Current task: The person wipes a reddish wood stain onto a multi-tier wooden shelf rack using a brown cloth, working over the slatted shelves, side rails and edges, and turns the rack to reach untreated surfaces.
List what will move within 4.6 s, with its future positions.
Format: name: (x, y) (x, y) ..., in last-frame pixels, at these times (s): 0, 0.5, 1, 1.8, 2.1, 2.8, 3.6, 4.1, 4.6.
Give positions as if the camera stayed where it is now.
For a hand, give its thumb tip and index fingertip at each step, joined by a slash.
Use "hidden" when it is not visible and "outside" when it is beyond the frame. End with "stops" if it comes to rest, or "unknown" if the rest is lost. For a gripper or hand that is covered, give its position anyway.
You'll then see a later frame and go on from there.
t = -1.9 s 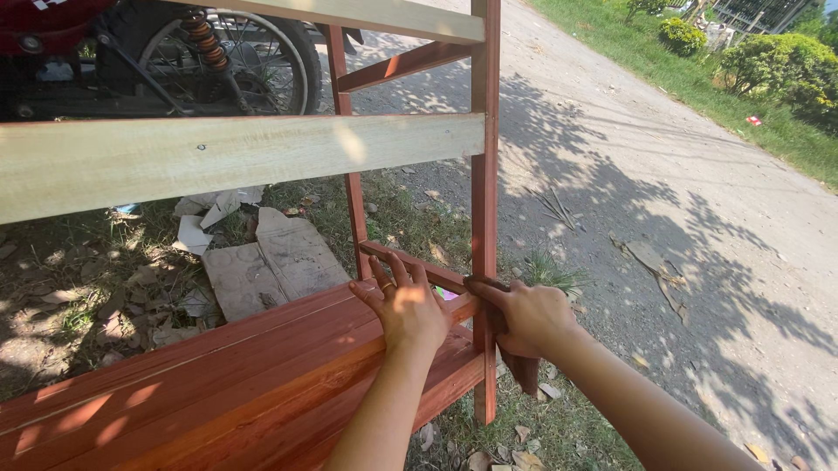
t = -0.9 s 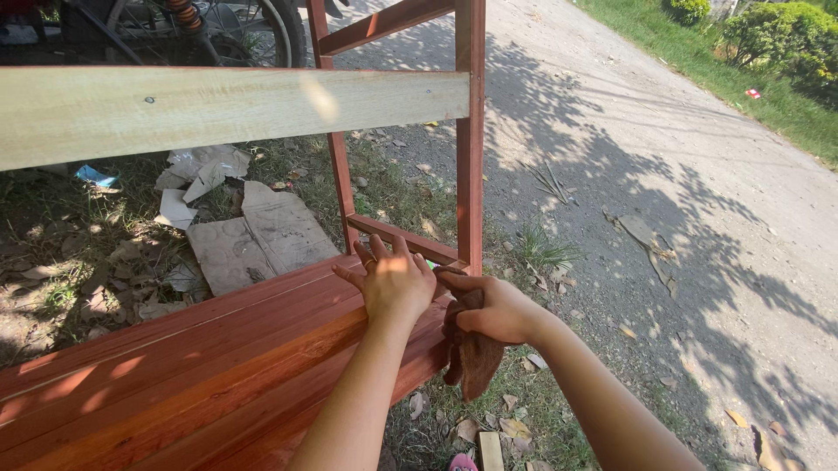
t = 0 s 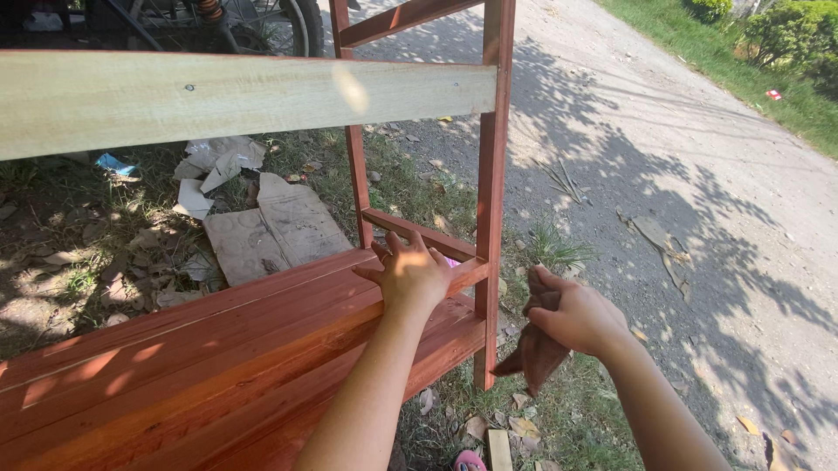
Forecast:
brown cloth: (537, 343) (488, 198) (520, 150) (449, 253) (453, 255) (461, 254) (454, 257) (427, 248) (423, 234)
left hand: (436, 256)/(411, 231) (428, 265)/(397, 230) (430, 255)/(416, 235) (456, 266)/(454, 235) (447, 272)/(456, 255) (457, 274)/(464, 261) (451, 264)/(453, 247) (431, 251)/(423, 236) (429, 247)/(417, 228)
right hand: (528, 310)/(531, 263) (486, 238)/(468, 203) (513, 176)/(513, 114) (530, 225)/(521, 215) (516, 230)/(509, 222) (508, 237)/(499, 230) (502, 233)/(487, 247) stops

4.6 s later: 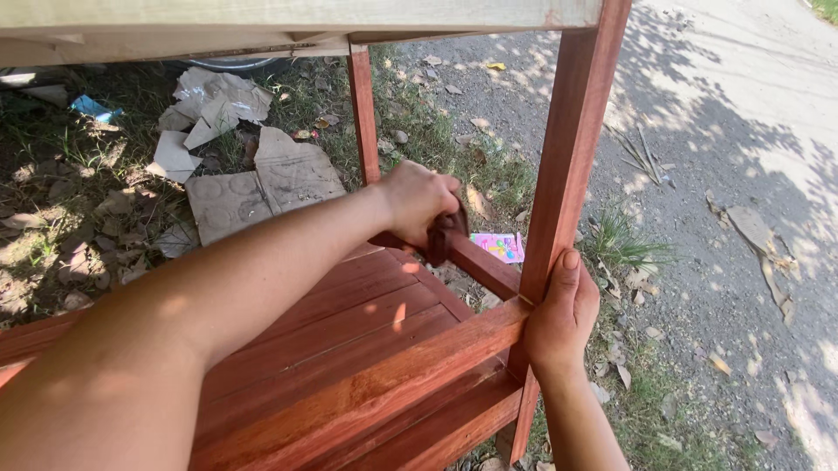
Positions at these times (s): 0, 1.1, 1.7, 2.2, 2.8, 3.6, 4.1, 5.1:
brown cloth: (440, 233) (397, 235) (392, 234) (388, 230) (374, 212) (383, 232) (436, 288) (455, 226)
left hand: (447, 254)/(433, 224) (416, 237)/(414, 219) (407, 239)/(409, 219) (412, 239)/(412, 216) (389, 220)/(398, 206) (399, 234)/(404, 220) (457, 278)/(462, 256) (503, 172)/(469, 160)
right hand: (574, 256)/(542, 277) (566, 266)/(545, 297) (564, 265)/(539, 294) (561, 269)/(538, 300) (555, 277)/(528, 284) (554, 274)/(528, 288) (557, 268)/(534, 283) (599, 244)/(633, 183)

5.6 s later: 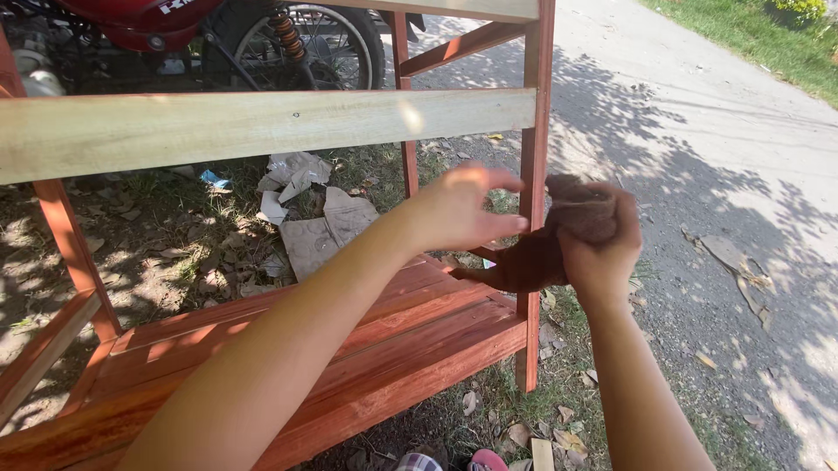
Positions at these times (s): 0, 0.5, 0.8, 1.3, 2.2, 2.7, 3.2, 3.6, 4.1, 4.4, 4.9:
brown cloth: (557, 235) (450, 282) (388, 322) (496, 283) (484, 273) (375, 325) (77, 413) (203, 312) (401, 241) (270, 282) (25, 174)
left hand: (526, 231)/(521, 188) (324, 291)/(311, 278) (312, 288)/(314, 287) (319, 299)/(315, 293) (318, 313)/(314, 297) (121, 404)/(117, 369) outside (144, 332)/(200, 339) (350, 236)/(354, 241) (231, 320)/(226, 310) (66, 446)/(60, 434)
right hand: (563, 223)/(587, 196) (433, 292)/(461, 281) (386, 347)/(384, 324) (496, 287)/(492, 266) (480, 287)/(474, 256) (333, 352)/(339, 314) outside/(22, 397) (191, 241)/(216, 229) (423, 174)/(388, 204) (257, 256)/(245, 239) (8, 189)/(85, 121)

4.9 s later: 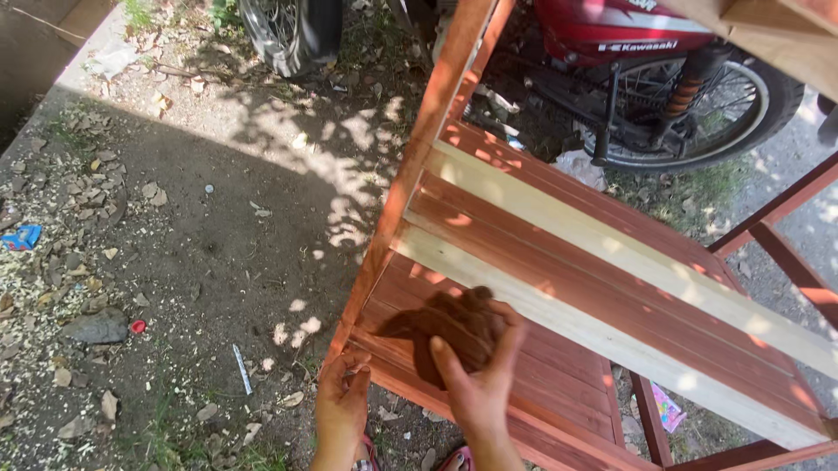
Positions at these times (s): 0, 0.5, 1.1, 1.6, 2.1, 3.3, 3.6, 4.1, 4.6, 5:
brown cloth: (448, 332) (405, 227) (443, 244) (601, 340) (527, 302) (416, 273) (388, 234) (391, 251) (390, 276) (370, 305)
left hand: (366, 368)/(365, 355) (341, 324)/(343, 314) (370, 245)/(369, 231) (389, 227)/(382, 224) (379, 236)/(374, 226) (368, 247)/(373, 227) (368, 205)/(362, 189) (372, 204)/(382, 208) (374, 233)/(388, 241) (365, 306)/(367, 276)
right hand: (439, 342)/(487, 306) (360, 247)/(354, 232) (399, 274)/(401, 264) (556, 356)/(558, 347) (500, 341)/(498, 314) (408, 268)/(411, 230) (409, 213)/(416, 195) (414, 237)/(421, 211) (393, 278)/(409, 228) (434, 264)/(425, 267)

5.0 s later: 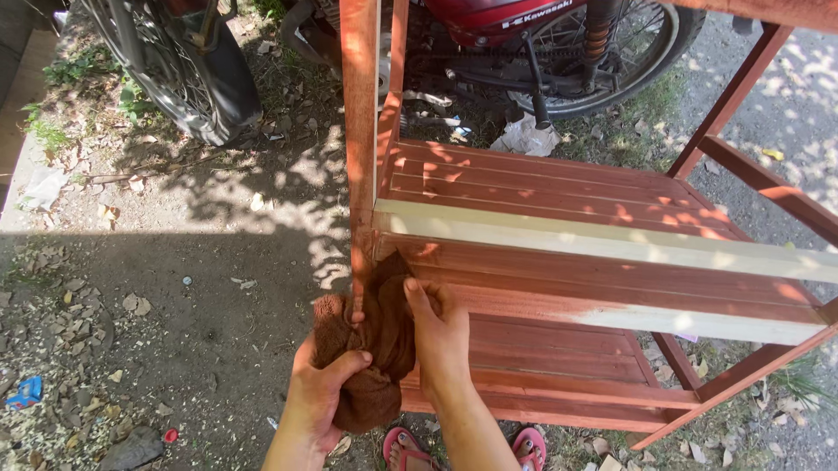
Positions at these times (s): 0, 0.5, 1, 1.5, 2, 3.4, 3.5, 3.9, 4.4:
brown cloth: (367, 347) (351, 315) (355, 338) (374, 352) (366, 352) (558, 371) (613, 373) (729, 383) (477, 373)
left hand: (362, 351)/(356, 319) (339, 305)/(327, 294) (349, 311)/(336, 301) (365, 324)/(358, 307) (357, 329)/(347, 317) (557, 354)/(542, 330) (615, 356)/(597, 331) (736, 386)/(715, 351) (469, 361)/(443, 346)
right hand: (413, 286)/(406, 290) (410, 255)/(409, 246) (376, 271)/(382, 269) (388, 293)/(387, 286) (379, 268)/(395, 265) (579, 321)/(577, 276) (639, 325)/(637, 283) (759, 341)/(783, 307) (485, 325)/(463, 294)

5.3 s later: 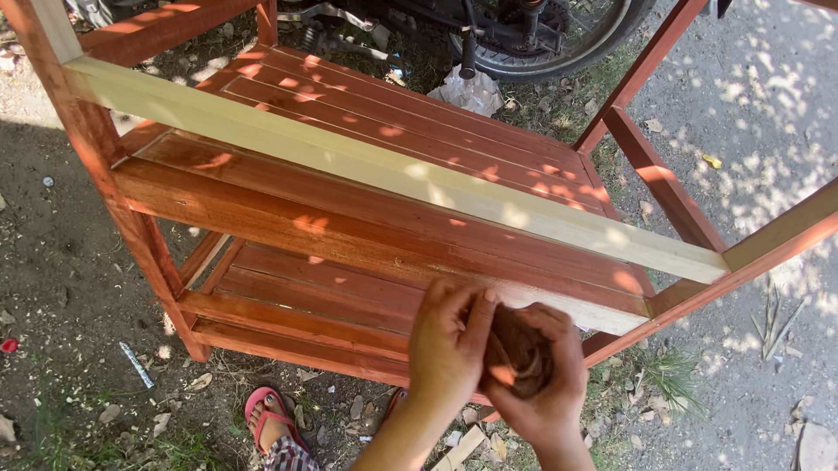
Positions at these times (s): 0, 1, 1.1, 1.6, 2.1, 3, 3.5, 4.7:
brown cloth: (515, 351) (548, 305) (589, 321) (308, 235) (299, 224) (406, 253) (382, 243) (580, 341)
left hand: (487, 300)/(483, 309) (311, 265)/(312, 249) (302, 266)/(302, 256) (156, 270)/(148, 250) (192, 281)/(194, 264) (285, 289)/(286, 272) (309, 287)/(309, 272) (477, 259)/(484, 248)
right hand: (490, 359)/(534, 310) (511, 320)/(524, 297) (546, 324)/(567, 306) (244, 243)/(239, 222) (255, 273)/(240, 261) (345, 258)/(355, 255) (332, 250)/(325, 239) (585, 322)/(602, 340)

